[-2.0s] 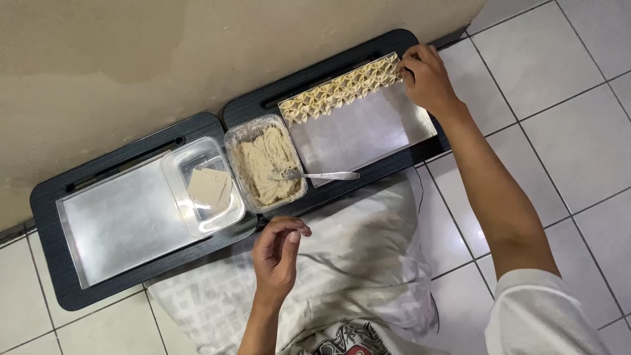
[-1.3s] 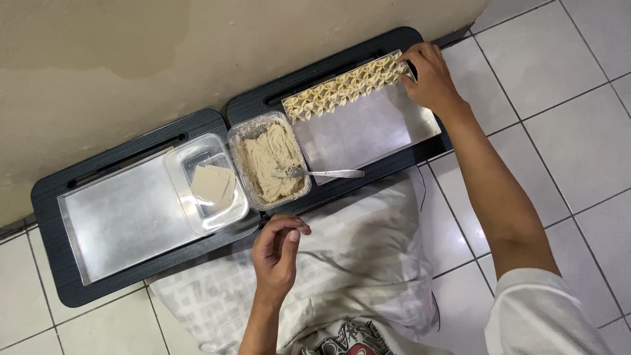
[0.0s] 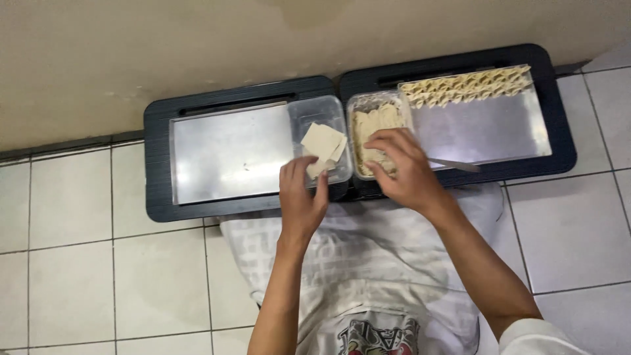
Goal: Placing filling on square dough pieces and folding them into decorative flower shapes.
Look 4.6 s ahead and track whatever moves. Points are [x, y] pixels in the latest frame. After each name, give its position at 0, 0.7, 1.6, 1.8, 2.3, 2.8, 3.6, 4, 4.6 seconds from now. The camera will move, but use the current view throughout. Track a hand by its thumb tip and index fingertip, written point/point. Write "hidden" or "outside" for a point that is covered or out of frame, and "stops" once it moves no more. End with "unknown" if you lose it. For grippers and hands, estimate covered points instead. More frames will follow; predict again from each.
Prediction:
metal fork: [434, 162] [434, 162] [434, 162] [434, 162] [426, 156] [428, 154] [436, 162] [438, 155] [419, 146]
square dough wrapper: [322, 142] [321, 136] [323, 145] [331, 153] [352, 168] [355, 160] stops
left hand: [324, 173]/[319, 159] [330, 156]/[325, 146] [321, 154]/[317, 138] [334, 165]/[329, 147] [350, 173]/[361, 171] [352, 163]/[360, 171] [352, 161]/[360, 160] stops
right hand: [367, 162]/[364, 148] [338, 154]/[333, 132] [341, 135]/[335, 138] [352, 145]/[347, 149] [426, 160]/[430, 141] [439, 156]/[440, 165] [452, 161]/[444, 168] [448, 153]/[439, 160] [434, 148]/[423, 152]

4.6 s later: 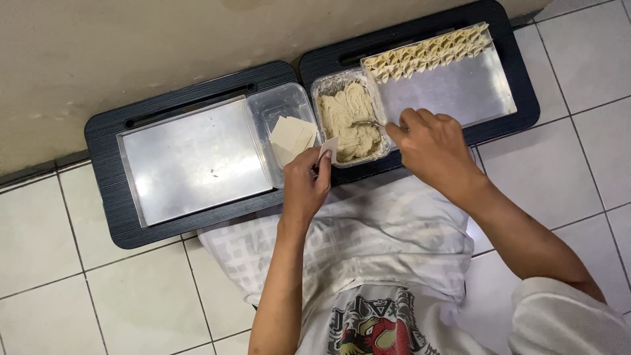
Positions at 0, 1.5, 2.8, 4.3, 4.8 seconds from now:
metal fork: [390, 126] [407, 132] [416, 127] [397, 146] [390, 152]
left hand: [325, 150]/[334, 150] [326, 151]/[335, 164] [327, 151]/[334, 168] [320, 161]/[336, 179] [320, 162]/[341, 176]
right hand: [405, 125]/[394, 131] [420, 134]/[407, 132] [428, 131]/[426, 132] [438, 147]/[398, 140] [419, 147]/[397, 153]

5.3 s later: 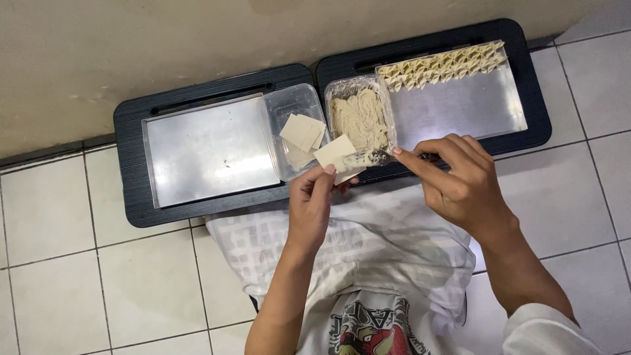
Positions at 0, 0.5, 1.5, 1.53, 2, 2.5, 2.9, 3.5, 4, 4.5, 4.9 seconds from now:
metal fork: [400, 156] [407, 154] [410, 160] [410, 160] [417, 155] [415, 156] [413, 160] [415, 164] [420, 164] [415, 161] [412, 165]
square dough wrapper: [339, 159] [342, 159] [347, 162] [347, 161] [353, 161] [351, 161] [350, 168] stops
left hand: [334, 164]/[351, 181] [338, 170]/[356, 185] [336, 165]/[350, 178] [336, 166]/[351, 177] [344, 173]/[362, 174] [337, 171]/[354, 179] [334, 173]/[348, 193] [344, 175]/[357, 171] [335, 172]/[350, 177] [341, 176]/[356, 178] [334, 166]/[348, 166]
right hand: [428, 154]/[397, 154] [441, 152]/[407, 149] [447, 158]/[415, 153] [448, 159]/[415, 153] [452, 164]/[419, 149] [451, 163]/[420, 152] [448, 172]/[415, 159] [458, 168]/[423, 153] [449, 169]/[419, 159] [451, 170]/[422, 160] [447, 170]/[414, 162]

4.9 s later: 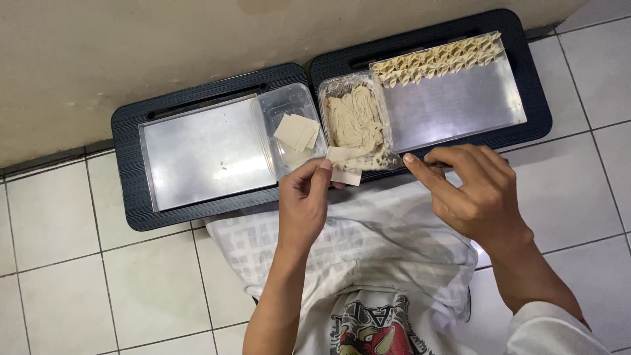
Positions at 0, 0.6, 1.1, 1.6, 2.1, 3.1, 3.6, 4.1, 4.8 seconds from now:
metal fork: [406, 163] [408, 154] [397, 159] [398, 159] [403, 157] [402, 130] [407, 134] [389, 154] [382, 156]
square dough wrapper: [344, 166] [337, 164] [342, 164] [341, 163] [335, 162] [318, 163] [323, 162] [333, 165] [331, 167]
left hand: [327, 166]/[341, 166] [319, 163]/[334, 167] [329, 165]/[340, 174] [324, 161]/[341, 183] [314, 164]/[333, 171] [303, 160]/[320, 160] [308, 159]/[322, 158] [317, 162]/[331, 163] [315, 165]/[332, 168]
right hand: [442, 166]/[408, 159] [446, 164]/[413, 152] [427, 164]/[398, 155] [428, 157]/[402, 158] [434, 153]/[409, 156] [403, 127]/[399, 135] [418, 135]/[409, 135] [396, 155]/[387, 154] [399, 154]/[387, 159]

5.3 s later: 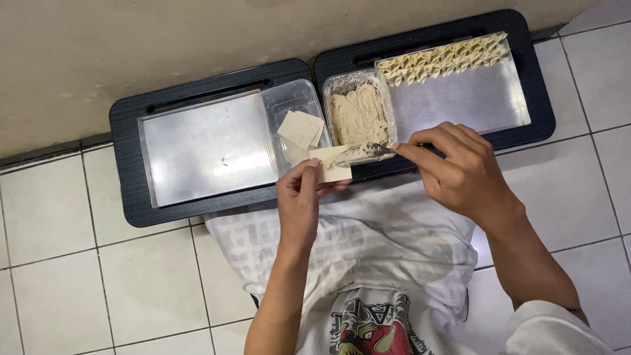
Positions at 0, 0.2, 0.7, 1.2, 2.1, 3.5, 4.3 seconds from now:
metal fork: [392, 149] [397, 153] [397, 159] [399, 158] [416, 143] [409, 138] [409, 138]
square dough wrapper: [331, 164] [332, 162] [337, 162] [337, 161] [330, 159] [342, 176] [345, 172]
left hand: [314, 162]/[332, 164] [318, 162]/[335, 163] [328, 164]/[345, 169] [325, 164]/[340, 170] [316, 164]/[329, 162] [333, 168]/[348, 167] [356, 203]/[348, 170]
right hand: [419, 143]/[401, 151] [426, 144]/[404, 150] [429, 149]/[409, 157] [424, 151]/[404, 158] [443, 146]/[420, 139] [354, 179]/[352, 178] [361, 170]/[363, 173]

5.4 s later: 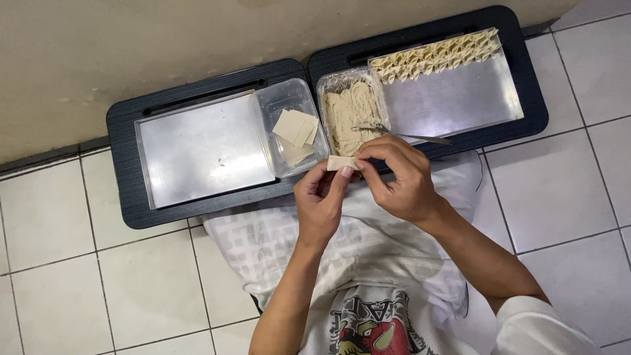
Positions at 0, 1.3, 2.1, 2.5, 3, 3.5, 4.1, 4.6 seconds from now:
square dough wrapper: [342, 164] [341, 166] [343, 165] [346, 164] [346, 167] [344, 174] [349, 172] [354, 168]
left hand: [349, 170]/[351, 169] [353, 168]/[355, 176] [353, 166]/[354, 172] [352, 167]/[355, 173] [347, 169]/[353, 174] [350, 172]/[355, 177] [366, 173]/[368, 175] [373, 168]/[376, 171]
right hand: [358, 155]/[358, 157] [354, 158]/[353, 150] [357, 158]/[354, 150] [359, 155]/[356, 147] [359, 158]/[357, 152] [356, 165]/[352, 159] [362, 163]/[359, 155] [369, 161]/[365, 151]

